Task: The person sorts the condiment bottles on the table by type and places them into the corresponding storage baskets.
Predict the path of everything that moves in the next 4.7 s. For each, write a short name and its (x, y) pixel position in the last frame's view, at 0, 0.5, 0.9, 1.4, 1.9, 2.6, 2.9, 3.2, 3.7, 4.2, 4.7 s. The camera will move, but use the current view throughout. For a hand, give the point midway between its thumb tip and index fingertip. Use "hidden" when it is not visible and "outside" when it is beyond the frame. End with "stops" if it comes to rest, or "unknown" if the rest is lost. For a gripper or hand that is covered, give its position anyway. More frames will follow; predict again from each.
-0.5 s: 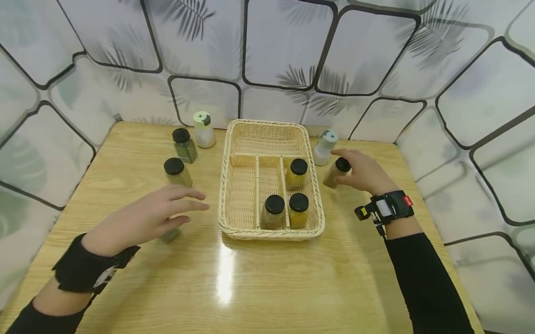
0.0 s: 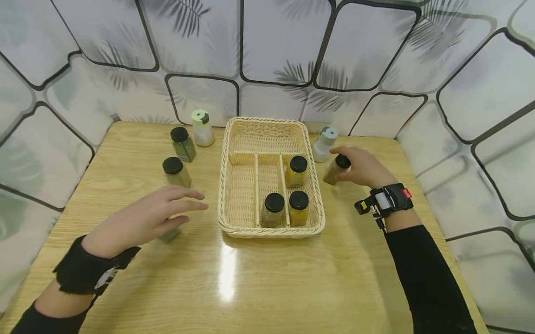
left hand: (197, 214) (196, 215) (190, 216) (186, 219) (191, 216) stops

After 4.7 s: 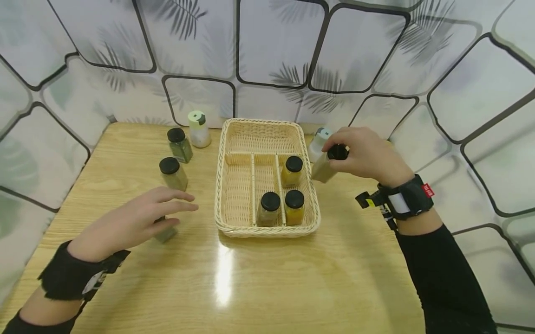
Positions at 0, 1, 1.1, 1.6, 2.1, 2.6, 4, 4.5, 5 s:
black-lidded jar of tan spice: (329, 163) (314, 171) (312, 171) (297, 167) (284, 167) (278, 170) (267, 176) (265, 179) (262, 180)
right hand: (326, 157) (311, 165) (309, 166) (295, 161) (282, 160) (276, 164) (263, 171) (260, 179) (259, 179)

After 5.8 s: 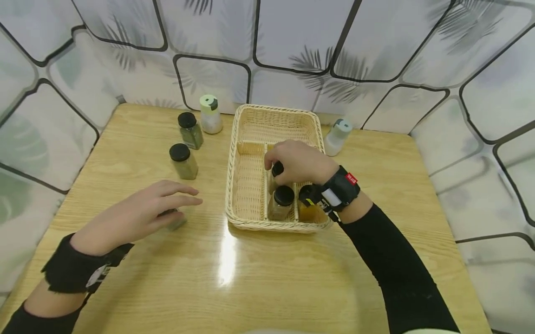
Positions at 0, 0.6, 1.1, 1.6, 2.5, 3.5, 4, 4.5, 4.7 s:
black-lidded jar of tan spice: (183, 161) (183, 161) (183, 161) (183, 161) (183, 161) (188, 164) (188, 167) (192, 170) (194, 171)
left hand: (192, 210) (193, 204) (186, 173) (192, 157) (195, 160) (193, 162) (193, 164) (197, 164) (198, 165)
right hand: (272, 175) (275, 176) (276, 174) (298, 176) (321, 182) (327, 186) stops

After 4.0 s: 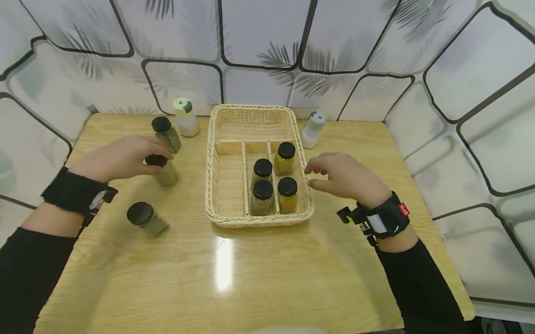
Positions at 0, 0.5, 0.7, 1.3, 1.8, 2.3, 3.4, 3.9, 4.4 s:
black-lidded jar of tan spice: (163, 171) (167, 173) (169, 173) (176, 164) (197, 155) (220, 149) (237, 145) (241, 143) (247, 142)
left hand: (169, 167) (172, 167) (173, 167) (183, 159) (204, 151) (227, 143) (246, 140) (250, 140) (258, 138)
right hand: (307, 180) (306, 178) (306, 179) (309, 179) (313, 181) (315, 181) (319, 181) (315, 181) (314, 181)

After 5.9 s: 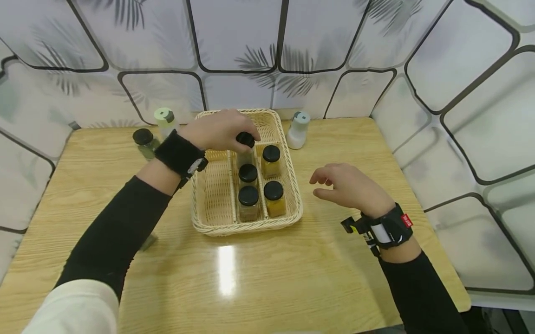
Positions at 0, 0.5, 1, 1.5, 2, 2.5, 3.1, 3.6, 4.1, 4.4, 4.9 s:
left hand: (254, 146) (257, 148) (255, 148) (252, 153) (253, 156) (254, 156) (234, 152) (188, 167) (176, 179) (173, 183) (171, 189)
right hand: (312, 188) (318, 190) (320, 190) (319, 191) (320, 193) (319, 191) (311, 175) (305, 155) (304, 144) (304, 142) (306, 133)

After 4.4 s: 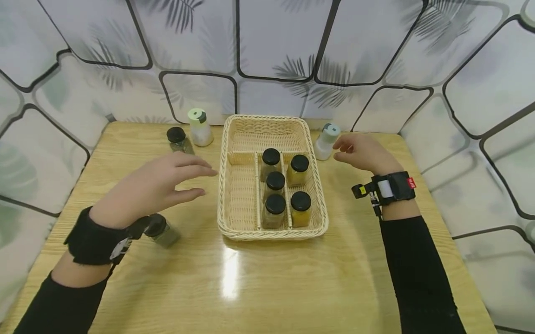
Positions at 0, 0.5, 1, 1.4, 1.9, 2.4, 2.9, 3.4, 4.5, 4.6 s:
left hand: (210, 185) (211, 192) (215, 203) (212, 210) (212, 213) stops
right hand: (334, 153) (337, 144) (336, 134) (329, 131) (317, 131) (318, 134) (318, 138) (319, 138) (325, 142) (326, 142)

